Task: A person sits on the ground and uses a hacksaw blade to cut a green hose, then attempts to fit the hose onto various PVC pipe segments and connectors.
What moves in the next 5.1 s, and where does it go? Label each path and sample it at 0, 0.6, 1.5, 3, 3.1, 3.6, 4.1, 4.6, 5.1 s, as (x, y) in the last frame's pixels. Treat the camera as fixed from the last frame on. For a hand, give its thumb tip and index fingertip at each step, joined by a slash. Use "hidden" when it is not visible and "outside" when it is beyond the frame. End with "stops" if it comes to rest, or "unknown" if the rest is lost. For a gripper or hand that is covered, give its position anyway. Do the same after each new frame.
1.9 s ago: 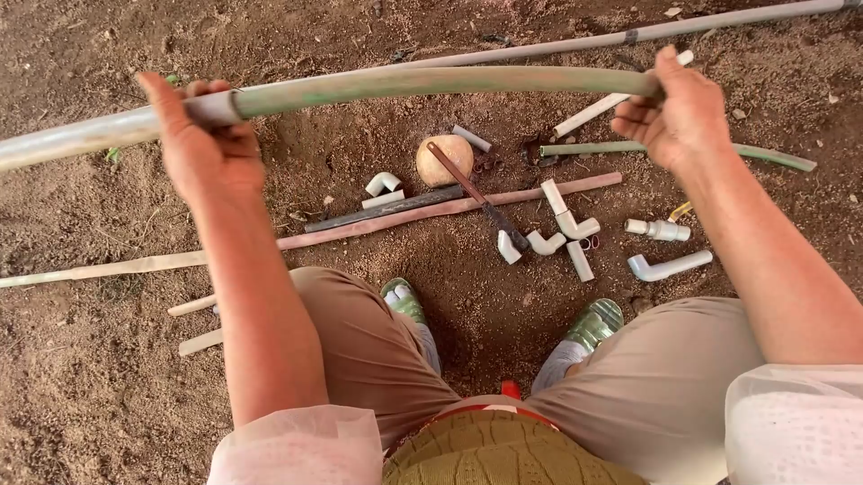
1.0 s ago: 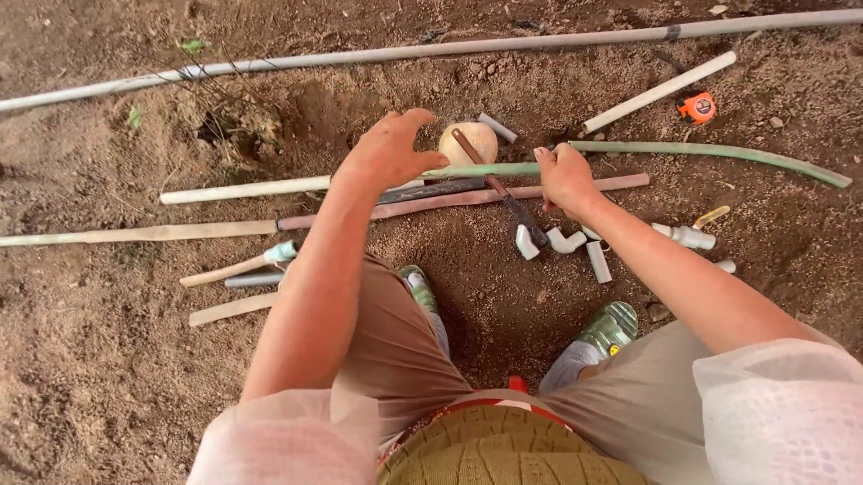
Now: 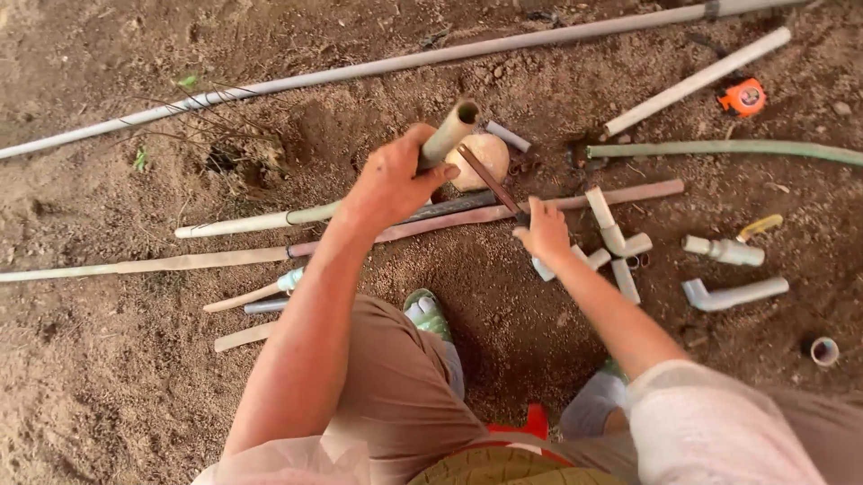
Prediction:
green hose with pale PVC pipe attached: (337, 209) (338, 187) (320, 188) (374, 281) (375, 283) (431, 267) (367, 263) (381, 268) (392, 269)
dark gray pipe: (438, 209) (438, 209) (417, 155) outside outside outside outside outside outside
rusty saw blade with black handle: (504, 197) (575, 169) stops
left hand: (457, 171)/(443, 150) (455, 180)/(449, 149) (466, 147)/(449, 111) (565, 233)/(544, 206) (564, 236)/(550, 218) (524, 269)/(514, 237) (528, 243)/(517, 233) (547, 236)/(526, 237) (561, 255)/(525, 254)
right hand: (516, 231)/(532, 202) (483, 203)/(483, 192) (462, 219)/(473, 197) (750, 129)/(731, 116) (741, 134)/(724, 120) (665, 169)/(670, 154) (731, 137)/(734, 128) (772, 131)/(768, 132) outside

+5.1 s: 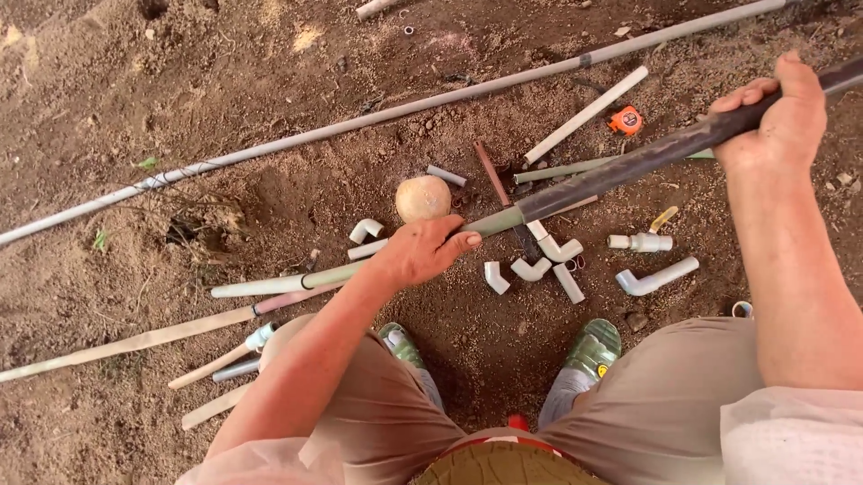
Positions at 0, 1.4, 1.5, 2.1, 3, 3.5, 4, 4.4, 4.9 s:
green hose with pale PVC pipe attached: (344, 272) (458, 224) (460, 224) (465, 226) (424, 248) (430, 248) (428, 248) (433, 245) (453, 241)
dark gray pipe: (688, 140) (792, 93) (797, 92) (806, 206) (810, 158) (791, 213) (807, 158) (789, 127) (762, 167)
left hand: (476, 233)/(456, 248) (454, 234)/(442, 237) (455, 231)/(441, 234) (455, 225)/(441, 235) (506, 225)/(497, 232) (506, 225)/(499, 232) (519, 231)/(503, 234) (555, 213)/(542, 219) (559, 211)/(554, 213)
right hand: (792, 57)/(792, 65) (782, 40)/(790, 54) (795, 35)/(805, 46) (773, 159)/(828, 158) (831, 89)/(846, 97) (753, 170)/(801, 166) (797, 97)/(843, 95) (773, 71)/(809, 77) (692, 138)/(744, 126)

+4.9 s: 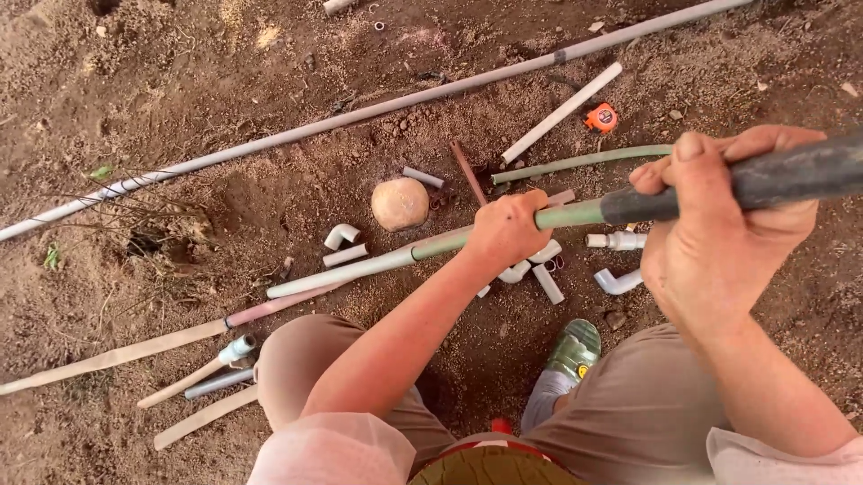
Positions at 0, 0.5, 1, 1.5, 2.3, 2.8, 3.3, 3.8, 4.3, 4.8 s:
green hose with pale PVC pipe attached: (438, 245) (438, 244) (442, 243) (451, 234) (452, 224) (441, 210) (418, 201) (400, 183) (385, 176) (374, 187)
dark gray pipe: (755, 182) (787, 103) (780, 139) (741, 165) (739, 109) (757, 105) (779, 91) (781, 88) (723, 87) (787, 90)
left hand: (544, 213)/(539, 215) (567, 214)/(537, 198) (589, 195)/(572, 206) (593, 180)/(573, 194) (395, 243)/(381, 227) (406, 237)/(381, 223) (381, 233)/(347, 216) (365, 206)/(325, 186) (347, 196)/(306, 176) (323, 206)/(286, 184)
right hand: (684, 151)/(737, 140) (750, 60)/(781, 74) (738, 100)/(784, 96) (654, 140)/(700, 136) (727, 69)/(731, 71) (741, 77)/(738, 81) (760, 68)/(756, 72) (747, 69)/(739, 71) (693, 113)/(722, 63) (630, 124)/(647, 126)

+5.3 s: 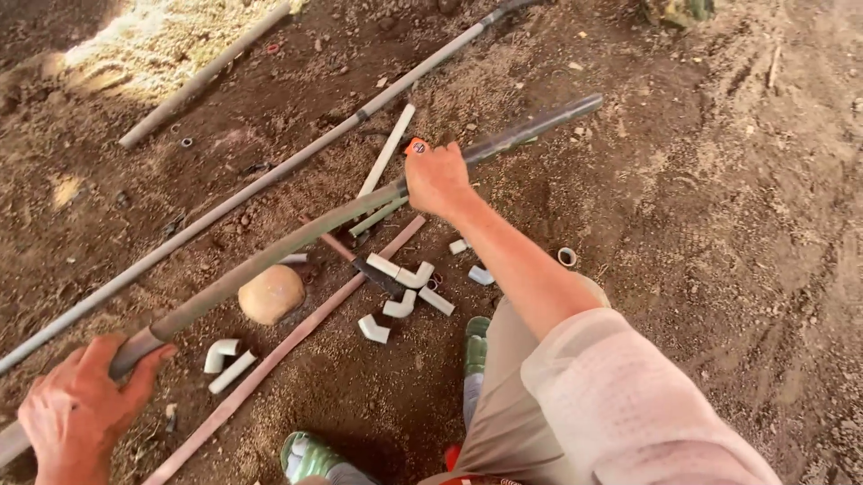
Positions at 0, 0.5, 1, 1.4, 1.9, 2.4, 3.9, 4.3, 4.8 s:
green hose with pale PVC pipe attached: (222, 288) (239, 304) (254, 314) (252, 315) (261, 313) (286, 310) (292, 332) (276, 319) (281, 326)
dark gray pipe: (502, 141) (457, 151) (461, 174) (470, 186) (453, 182) (462, 193) (436, 217) (455, 221) (449, 225)
left hand: (162, 355)/(118, 364) (223, 329)/(197, 334) (250, 323)/(227, 340) (248, 325)/(221, 346) (248, 332)/(221, 344) (279, 320)/(260, 338) (323, 313)/(306, 315) (300, 316)/(276, 319) (284, 335)/(263, 345)
right hand: (416, 193)/(420, 189) (389, 228)/(384, 210) (400, 235)/(397, 221) (381, 246)/(385, 233) (383, 233)/(380, 231) (367, 241)/(371, 243) (338, 279)/(348, 283) (352, 290)/(350, 280) (331, 284)/(336, 291)

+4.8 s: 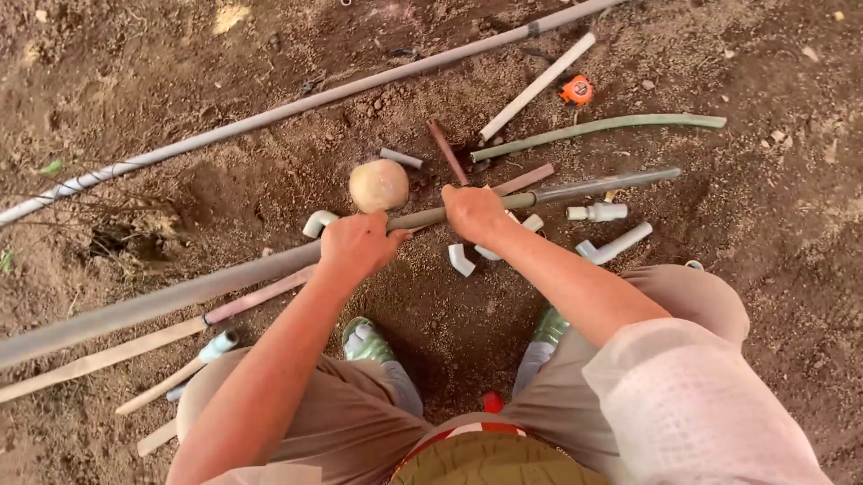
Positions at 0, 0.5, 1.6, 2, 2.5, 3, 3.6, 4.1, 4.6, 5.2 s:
green hose with pale PVC pipe attached: (398, 224) (347, 201) (359, 214) (374, 213) (394, 224) (402, 234) (413, 231) (391, 236) (412, 254) (412, 254)
dark gray pipe: (607, 185) (583, 156) (619, 171) (617, 167) (631, 177) (629, 186) (624, 174) (656, 140) (609, 174) (609, 174)
short white PVC pipe: (538, 85) (538, 85) (538, 85) (538, 85) (538, 85) (538, 85) (538, 85) (538, 85) (538, 85) (509, 103)
left hand: (400, 234)/(376, 236) (347, 215)/(328, 199) (370, 224)/(341, 231) (381, 222)/(356, 215) (399, 230)/(379, 234) (413, 233)/(392, 238) (413, 235)/(395, 238) (402, 243)/(394, 225) (337, 206)/(327, 191) (339, 207)/(333, 194)
right hand: (455, 201)/(457, 210) (485, 198)/(486, 162) (506, 165)/(511, 181) (479, 206)/(475, 190) (469, 200)/(474, 198) (447, 219)/(452, 218) (441, 212)/(450, 220) (462, 202)/(465, 214) (461, 190)/(469, 189) (470, 157)/(477, 144)

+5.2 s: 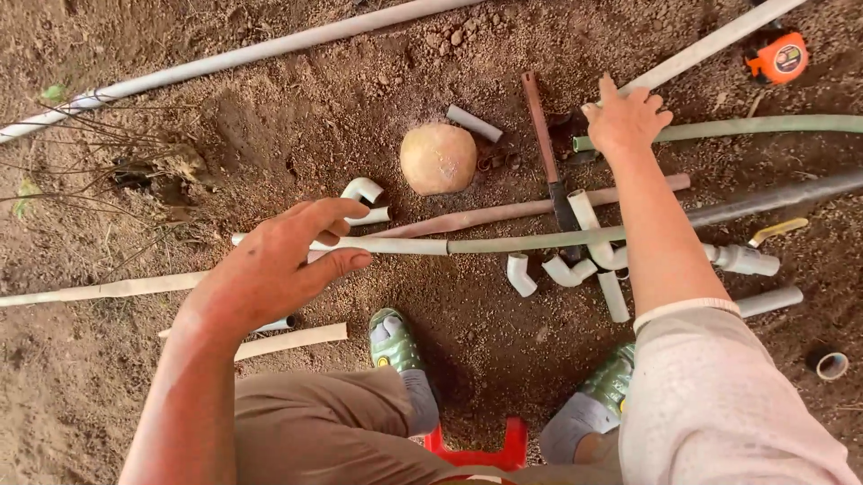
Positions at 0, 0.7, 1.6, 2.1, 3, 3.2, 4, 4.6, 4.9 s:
short white PVC pipe: (701, 50) (667, 67) (252, 175) (147, 304) outside outside (235, 324) (310, 367) (311, 386)
curved green hose: (748, 127) (748, 127) (756, 109) outside (730, 157) (527, 158) outside outside outside
left hand: (363, 256)/(362, 213) (402, 250)/(399, 203) (360, 200)/(334, 161) (307, 187)/(278, 114) (99, 259)/(210, 194) (89, 283)/(195, 170) (296, 225)/(273, 183) (336, 243)/(328, 204) (339, 259)/(333, 207)
right hand: (589, 102)/(607, 79) (592, 79)/(618, 64) (606, 115)/(623, 117) (831, 96)/outside (511, 443)/(517, 311) (424, 445)/(399, 304) (826, 147)/(821, 175) unknown

